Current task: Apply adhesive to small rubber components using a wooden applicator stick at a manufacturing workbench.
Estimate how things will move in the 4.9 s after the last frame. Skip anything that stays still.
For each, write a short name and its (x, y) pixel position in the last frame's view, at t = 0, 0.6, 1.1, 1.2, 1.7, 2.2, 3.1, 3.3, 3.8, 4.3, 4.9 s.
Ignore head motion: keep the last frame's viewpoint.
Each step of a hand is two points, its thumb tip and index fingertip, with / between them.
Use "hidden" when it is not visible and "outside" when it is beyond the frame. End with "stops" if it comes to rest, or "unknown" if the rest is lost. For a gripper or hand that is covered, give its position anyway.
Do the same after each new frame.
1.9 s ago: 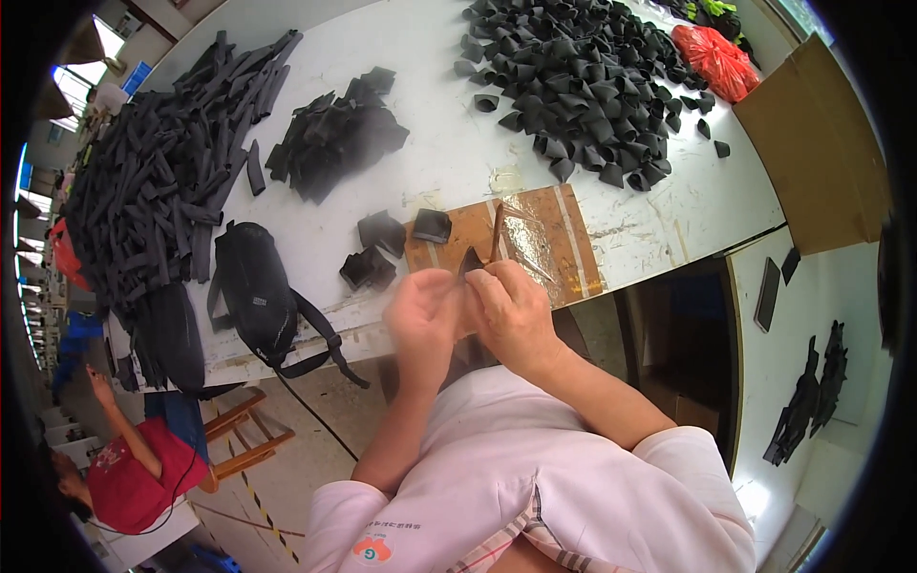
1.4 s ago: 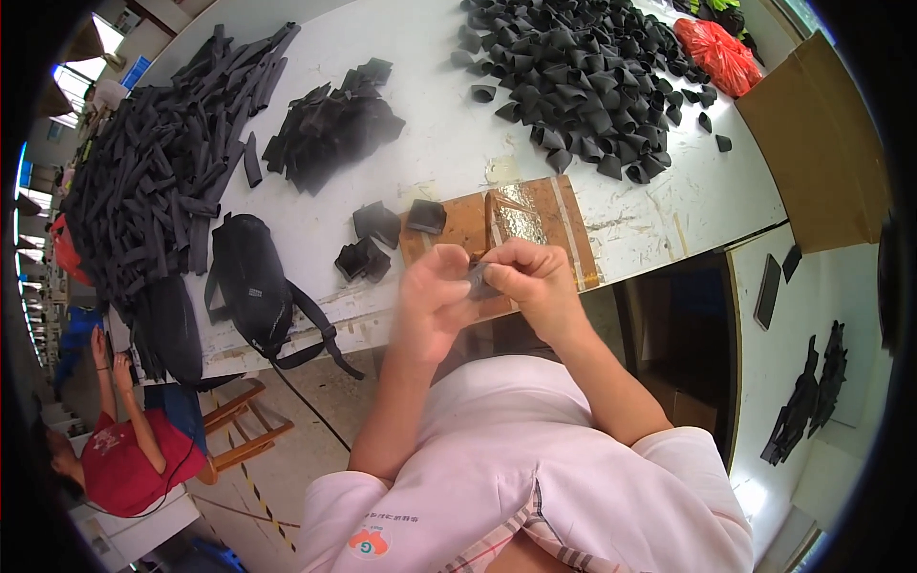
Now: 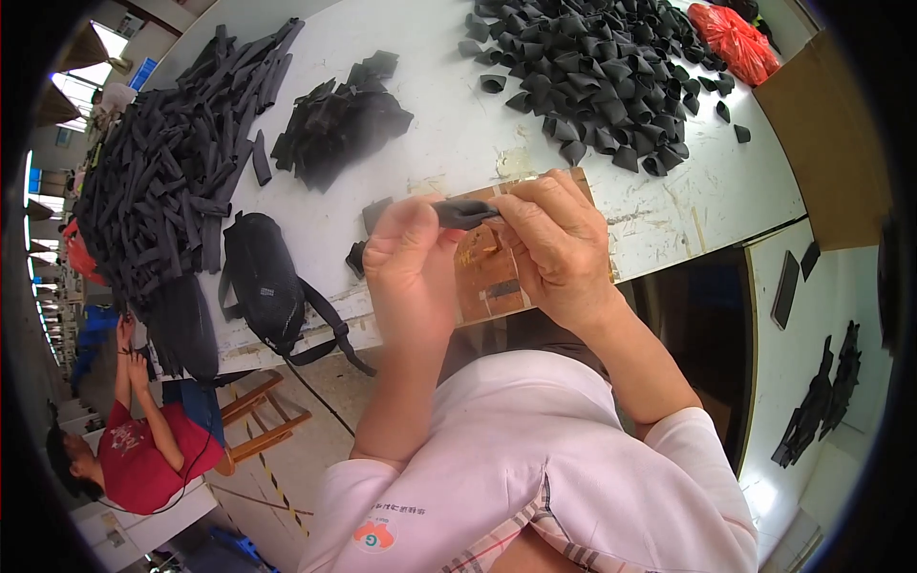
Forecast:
small black rubber piece: (437, 211) (437, 211) (437, 211) (437, 214) (479, 243) (509, 270) (497, 261) (489, 259) (479, 227) (489, 213) (461, 199)
left hand: (418, 211)/(431, 202) (445, 211)/(422, 197) (427, 217)/(423, 218) (430, 220)/(424, 215) (462, 246)/(459, 239) (485, 260)/(495, 258) (506, 265)/(502, 246) (489, 253)/(487, 243) (464, 228)/(470, 208) (483, 222)/(480, 201) (425, 220)/(429, 199)
right hand: (501, 220)/(505, 203) (609, 80)/(579, 95) (497, 270)/(500, 280) (497, 277)/(501, 286) (506, 271)/(512, 273) (519, 242)/(506, 254) (524, 250)/(525, 252) (517, 238)/(517, 258) (499, 196)/(500, 230) (478, 259)/(497, 195) (494, 231)/(498, 208)

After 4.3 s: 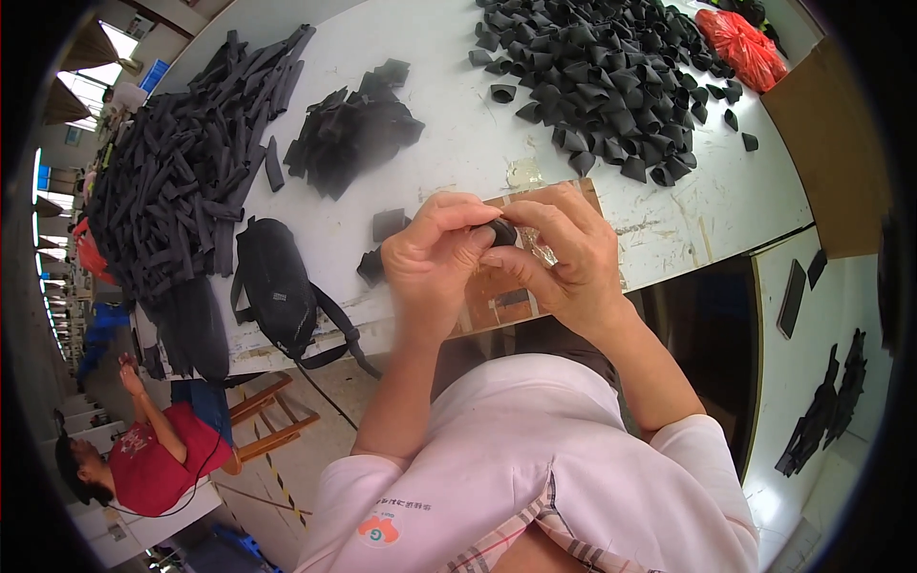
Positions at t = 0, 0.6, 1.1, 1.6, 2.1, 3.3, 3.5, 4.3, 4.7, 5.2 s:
small black rubber piece: (497, 233) (472, 223) (487, 228) (495, 219) hidden hidden hidden hidden hidden hidden
small black rubber piece: (388, 225) (388, 225) (388, 225) (388, 225) (418, 217) (497, 256) (507, 271) (502, 232) (467, 220) (483, 231)
left hand: (493, 235)/(490, 215) (436, 232)/(441, 213) (475, 226)/(479, 206) (449, 208)/(444, 196) (399, 222)/(395, 218) (488, 265)/(485, 258) (493, 282)/(498, 252) (486, 221)/(464, 177) (428, 214)/(441, 204) (451, 228)/(455, 223)
right hand: (488, 271)/(506, 210) (503, 244)/(508, 222) (534, 253)/(524, 224) (525, 216)/(530, 214) (498, 289)/(509, 279) (514, 275)/(513, 261) (515, 263)/(516, 260) (506, 204)/(507, 226) (495, 247)/(509, 209) (511, 240)/(508, 216)

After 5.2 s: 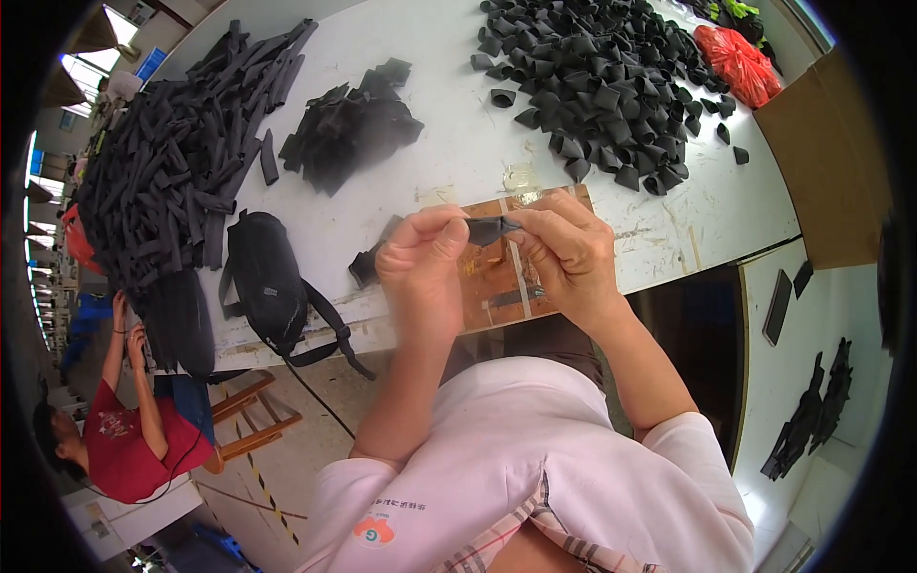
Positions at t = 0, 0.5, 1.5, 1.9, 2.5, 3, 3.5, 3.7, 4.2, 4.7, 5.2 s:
small black rubber piece: (391, 229) (391, 229) (453, 260) (497, 285) (492, 258) (501, 250) (500, 228) (510, 232) (508, 239) (488, 233) (607, 67)
left hand: (455, 225)/(460, 220) (481, 234)/(483, 223) (434, 238)/(430, 234) (473, 275)/(480, 266) (482, 265)/(476, 257) (470, 236)/(470, 218) (498, 225)/(476, 177) (499, 227)/(504, 206) (504, 221)/(506, 205) (446, 228)/(457, 218) (424, 227)/(412, 217)
right hand: (513, 240)/(511, 217) (520, 240)/(518, 228) (480, 276)/(495, 265) (509, 258)/(506, 274) (506, 268)/(508, 259) (529, 224)/(523, 250) (511, 204)/(513, 227) (518, 211)/(521, 215) (507, 235)/(513, 219) (507, 241)/(512, 228) (636, 97)/(601, 98)

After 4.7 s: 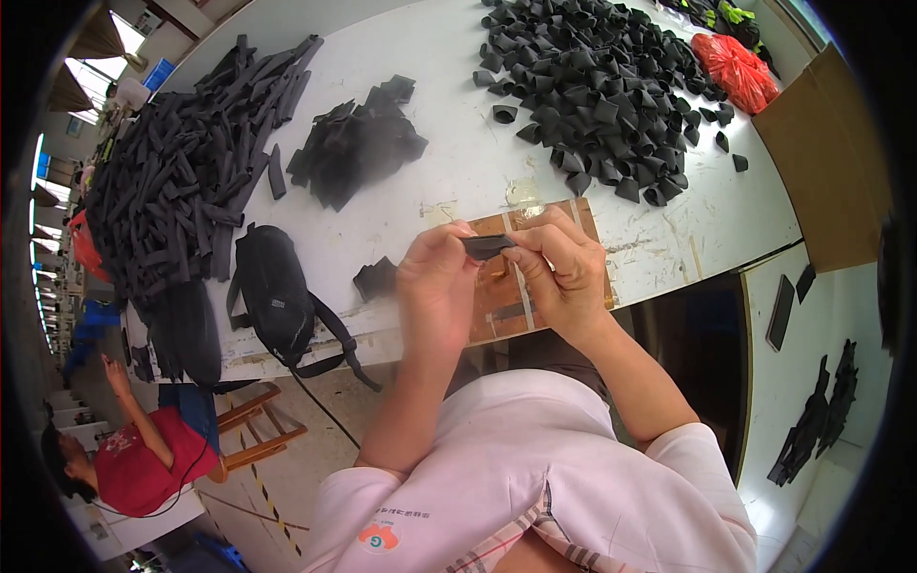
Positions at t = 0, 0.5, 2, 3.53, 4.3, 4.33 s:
small black rubber piece: (487, 246) (616, 79) hidden hidden hidden hidden
small black rubber piece: hidden hidden (433, 265) (502, 249) (510, 241) (513, 244)
left hand: (447, 241)/(458, 232) (427, 241)/(415, 232) (418, 267)/(423, 261) (480, 240)/(484, 220) (492, 238)/(499, 224) (492, 239)/(498, 225)
right hand: (507, 253)/(511, 241) (628, 110)/(595, 113) (445, 269)/(443, 278) (510, 220)/(510, 249) (512, 214)/(510, 235) (514, 218)/(513, 233)

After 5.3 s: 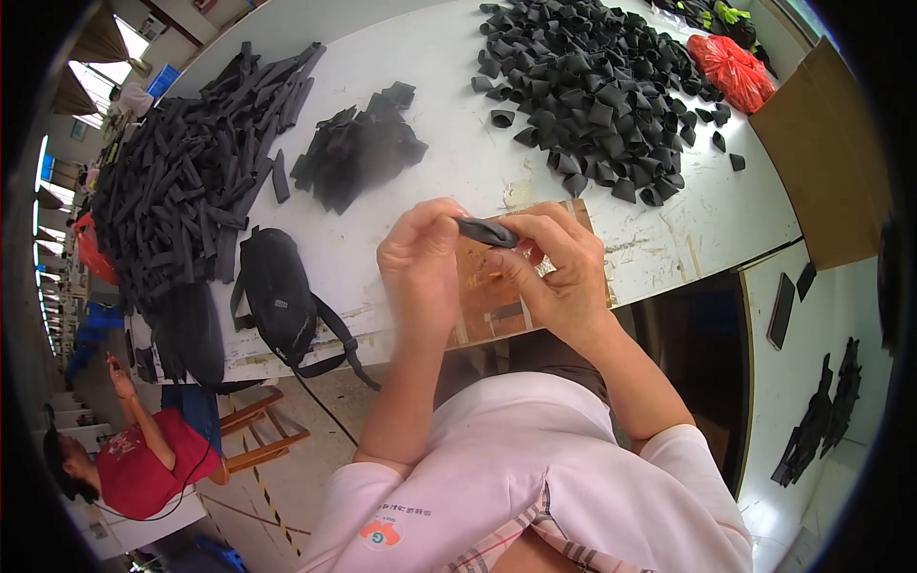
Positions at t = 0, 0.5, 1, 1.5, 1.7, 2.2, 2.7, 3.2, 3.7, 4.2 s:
small black rubber piece: (486, 232) (484, 232) (484, 246) (638, 85) hidden hidden hidden hidden hidden hidden
small black rubber piece: hidden hidden hidden (434, 260) (410, 256) (431, 256) (507, 285) (510, 293) (507, 295) (499, 285)
left hand: (462, 226)/(467, 215) (453, 231)/(456, 224) (449, 245)/(452, 239) (424, 240)/(410, 227) (412, 268)/(400, 256) (424, 256)/(417, 253) (474, 294)/(487, 288) (491, 298)/(494, 295) (489, 297)/(489, 295) (483, 280)/(477, 272)
right hand: (500, 252)/(504, 231) (504, 239)/(507, 225) (506, 244)/(509, 236) (592, 143)/(573, 161) (525, 251)/(518, 271) (482, 306)/(489, 306) (511, 274)/(503, 285) (503, 288)/(506, 299) (504, 290)/(514, 283) (508, 287)/(510, 279)

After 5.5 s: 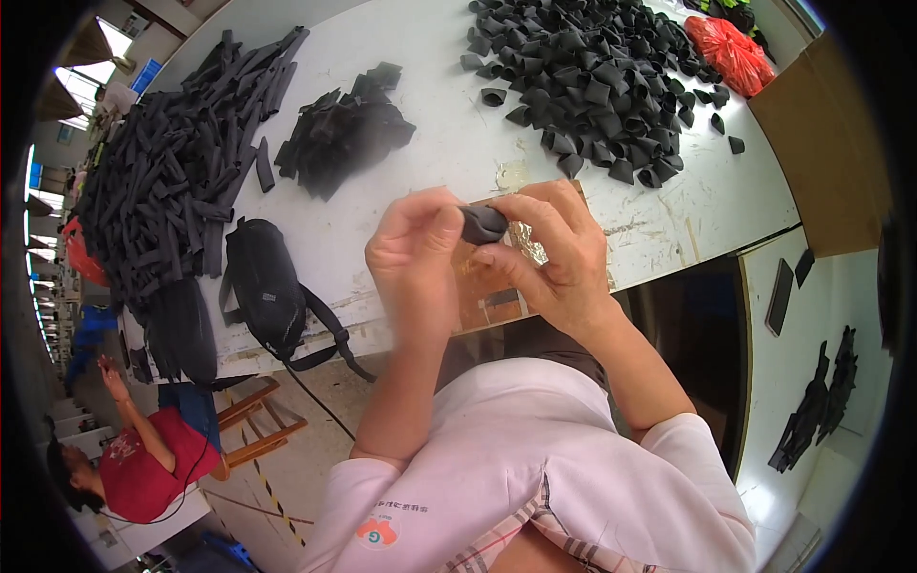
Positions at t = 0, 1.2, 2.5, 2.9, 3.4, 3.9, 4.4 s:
small black rubber piece: (392, 249) (392, 249) (479, 259) (482, 274) (487, 286) (482, 221) (501, 230)
left hand: (457, 217)/(460, 205) (466, 223)/(466, 210) (459, 284)/(459, 268) (473, 282)/(472, 279) (478, 289)/(475, 265) (454, 225)/(463, 206) (487, 218)/(487, 198)
right hand: (491, 238)/(509, 211) (503, 235)/(509, 228) (502, 271)/(504, 277) (500, 278)/(517, 251) (499, 271)/(499, 268) (501, 187)/(510, 223) (499, 237)/(510, 206)

